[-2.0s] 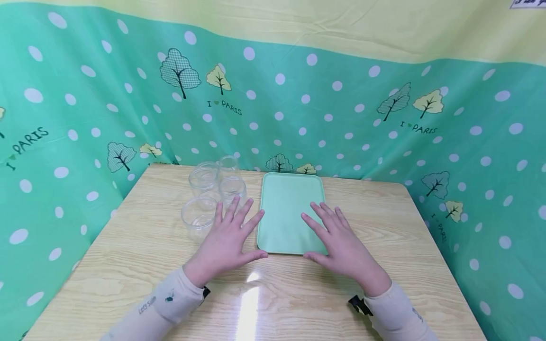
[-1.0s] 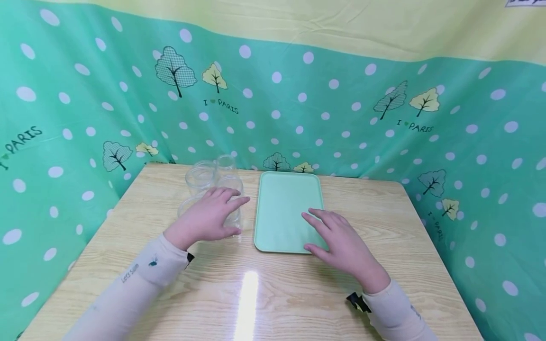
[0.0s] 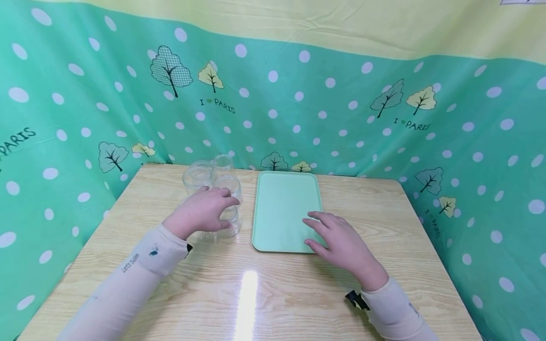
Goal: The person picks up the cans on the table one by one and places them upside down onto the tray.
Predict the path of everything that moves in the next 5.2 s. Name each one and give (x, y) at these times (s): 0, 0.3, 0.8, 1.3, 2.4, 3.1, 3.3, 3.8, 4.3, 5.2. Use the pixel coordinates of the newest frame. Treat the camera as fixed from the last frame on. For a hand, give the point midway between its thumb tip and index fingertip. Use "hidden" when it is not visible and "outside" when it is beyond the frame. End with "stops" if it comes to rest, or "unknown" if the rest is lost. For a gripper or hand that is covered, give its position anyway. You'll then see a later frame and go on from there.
narrow clear plastic jar: (228, 219) (229, 219) (231, 218) (235, 214) (246, 209) (252, 214) (254, 215) (262, 217) (265, 217) (277, 227)
left hand: (230, 216) (229, 217) (231, 215) (229, 210) (234, 210) (238, 216) (238, 217) (245, 219) (248, 220) (258, 230)
right hand: (302, 232) (304, 232) (306, 232) (308, 231) (310, 230) (309, 229) (307, 228) (308, 225) stops

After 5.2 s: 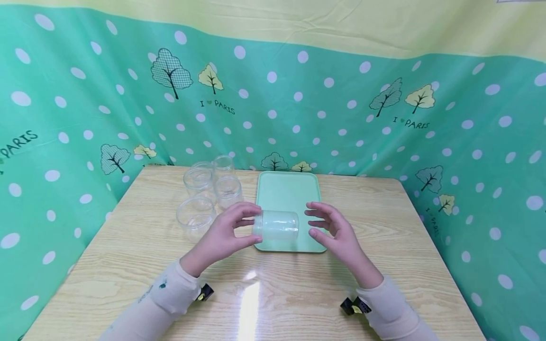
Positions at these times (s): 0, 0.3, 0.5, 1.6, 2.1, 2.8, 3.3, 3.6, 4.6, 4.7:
narrow clear plastic jar: (276, 225) (279, 227) (280, 227) (284, 234) (284, 234) (285, 233) (283, 233) (284, 233) (289, 214) (291, 209)
left hand: (258, 229) (260, 231) (260, 231) (266, 235) (266, 236) (266, 236) (265, 234) (265, 234) (252, 220) (252, 220)
right hand: (308, 219) (304, 221) (302, 223) (295, 230) (294, 232) (295, 232) (296, 231) (295, 231) (300, 216) (302, 211)

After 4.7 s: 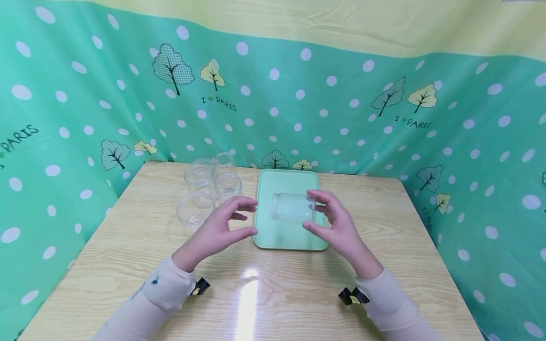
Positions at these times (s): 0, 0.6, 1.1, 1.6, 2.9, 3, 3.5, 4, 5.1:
narrow clear plastic jar: (293, 207) (305, 179) (309, 167) (310, 163) (310, 164) (309, 165) (307, 168) stops
right hand: (304, 209) (311, 178) (315, 163) (313, 157) (309, 156) (308, 157) (304, 158) (302, 161) (301, 162)

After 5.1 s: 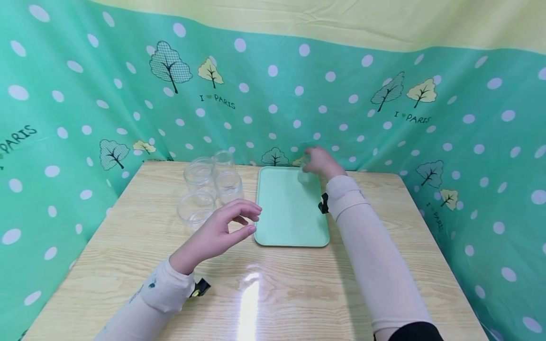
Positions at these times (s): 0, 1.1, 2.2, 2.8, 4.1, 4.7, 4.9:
right hand: (300, 160) (300, 156) (293, 152) (291, 172) (294, 206) stops

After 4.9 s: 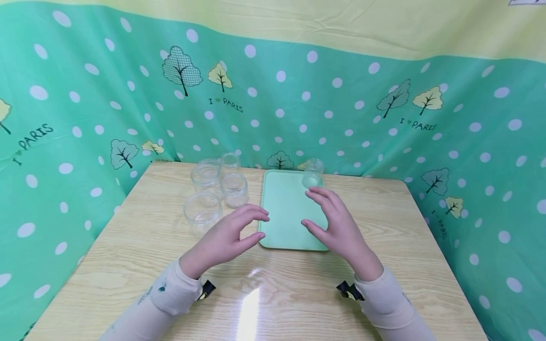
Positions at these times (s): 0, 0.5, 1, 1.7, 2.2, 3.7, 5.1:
wide clear plastic jar: (204, 212) (204, 212) (204, 212) (204, 212) (204, 215) (206, 215) (222, 196)
left hand: (263, 231) (249, 217) (220, 202) (211, 204) (214, 207) (207, 207) (210, 192)
right hand: (302, 208) (302, 208) (301, 210) (303, 209) (303, 209) (308, 206) (318, 201)

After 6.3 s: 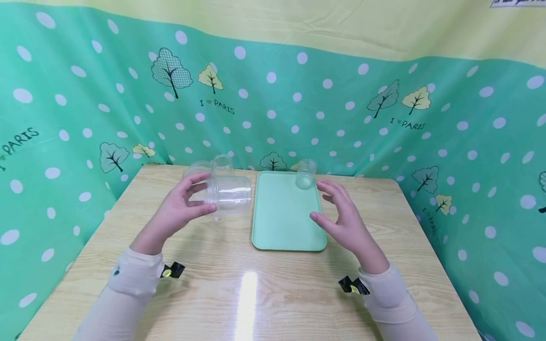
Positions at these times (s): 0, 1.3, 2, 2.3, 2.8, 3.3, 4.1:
wide clear plastic jar: (227, 193) (249, 207) (256, 212) (258, 214) (264, 218) (268, 220) (271, 223)
left hand: (208, 192) (228, 203) (235, 208) (238, 210) (243, 213) (245, 216) (249, 218)
right hand: (311, 199) (303, 205) (296, 211) (294, 213) (292, 216) (289, 221) (284, 224)

